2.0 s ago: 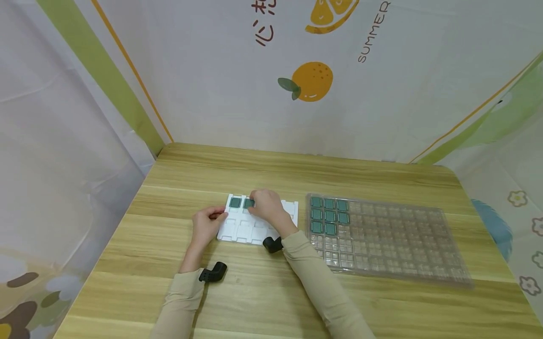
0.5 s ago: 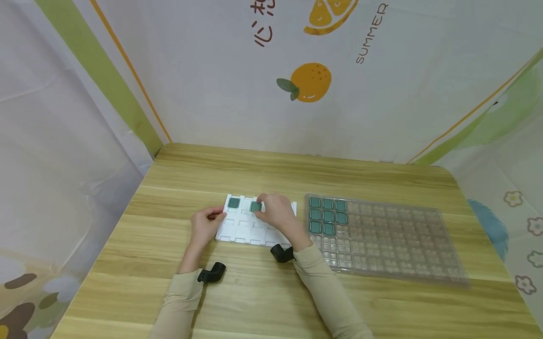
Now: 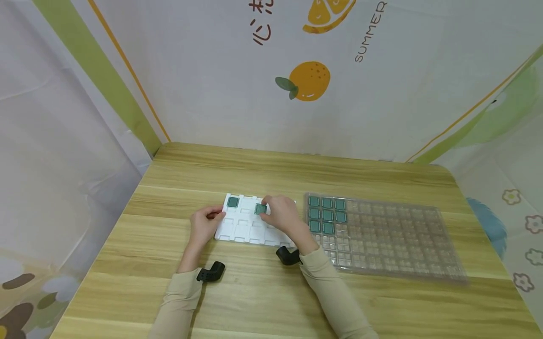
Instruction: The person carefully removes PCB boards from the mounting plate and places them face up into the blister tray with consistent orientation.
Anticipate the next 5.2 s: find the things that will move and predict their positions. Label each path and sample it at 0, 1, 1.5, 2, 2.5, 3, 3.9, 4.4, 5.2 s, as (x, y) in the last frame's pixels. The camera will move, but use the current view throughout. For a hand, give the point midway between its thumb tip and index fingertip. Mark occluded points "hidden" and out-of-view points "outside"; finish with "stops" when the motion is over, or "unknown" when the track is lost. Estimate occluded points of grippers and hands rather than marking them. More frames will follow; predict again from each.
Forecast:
green square PCB board: (260, 209) (275, 213) (285, 214) (296, 219) (308, 220) (322, 222) (340, 227) stops
right hand: (257, 211) (272, 214) (282, 216) (292, 220) (303, 221) (314, 222) (337, 229) stops

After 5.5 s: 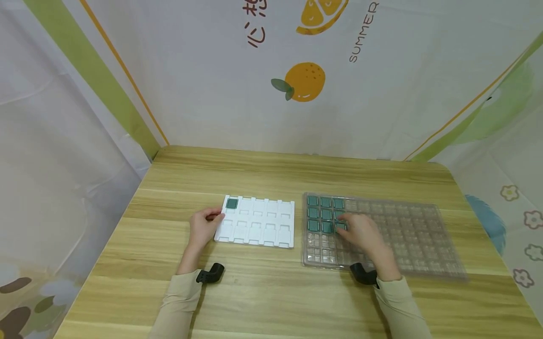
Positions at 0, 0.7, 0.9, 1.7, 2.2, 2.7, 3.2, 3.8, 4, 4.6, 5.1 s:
right hand: (334, 225) (316, 221) (312, 221) (293, 216) (281, 214) (266, 211) (253, 209) (242, 207) (239, 206) (234, 204) (231, 202)

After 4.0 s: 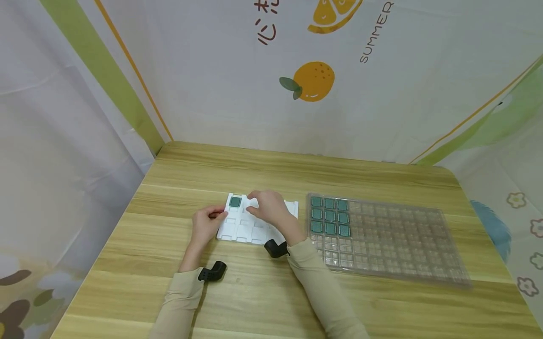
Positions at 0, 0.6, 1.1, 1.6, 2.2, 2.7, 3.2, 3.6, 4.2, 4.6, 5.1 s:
green square PCB board: (235, 202) (235, 202) (235, 202) (235, 201) (236, 200) (241, 201) (249, 204) (253, 203) (262, 204) (270, 206) (281, 211)
right hand: (243, 205) (238, 202) (234, 201) (232, 202) (232, 202) (238, 203) (245, 206) (250, 205) (259, 206) (267, 209) (277, 213)

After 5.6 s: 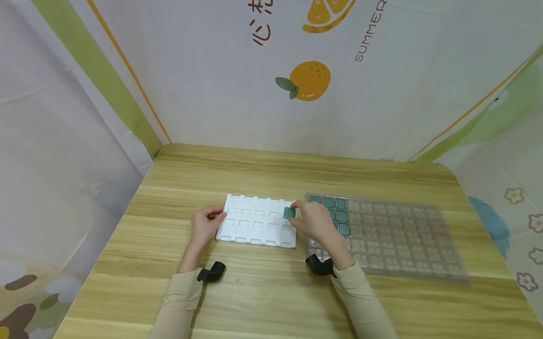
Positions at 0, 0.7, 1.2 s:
green square PCB board: (289, 213) (305, 217) (316, 223)
right hand: (286, 215) (301, 220) (313, 226)

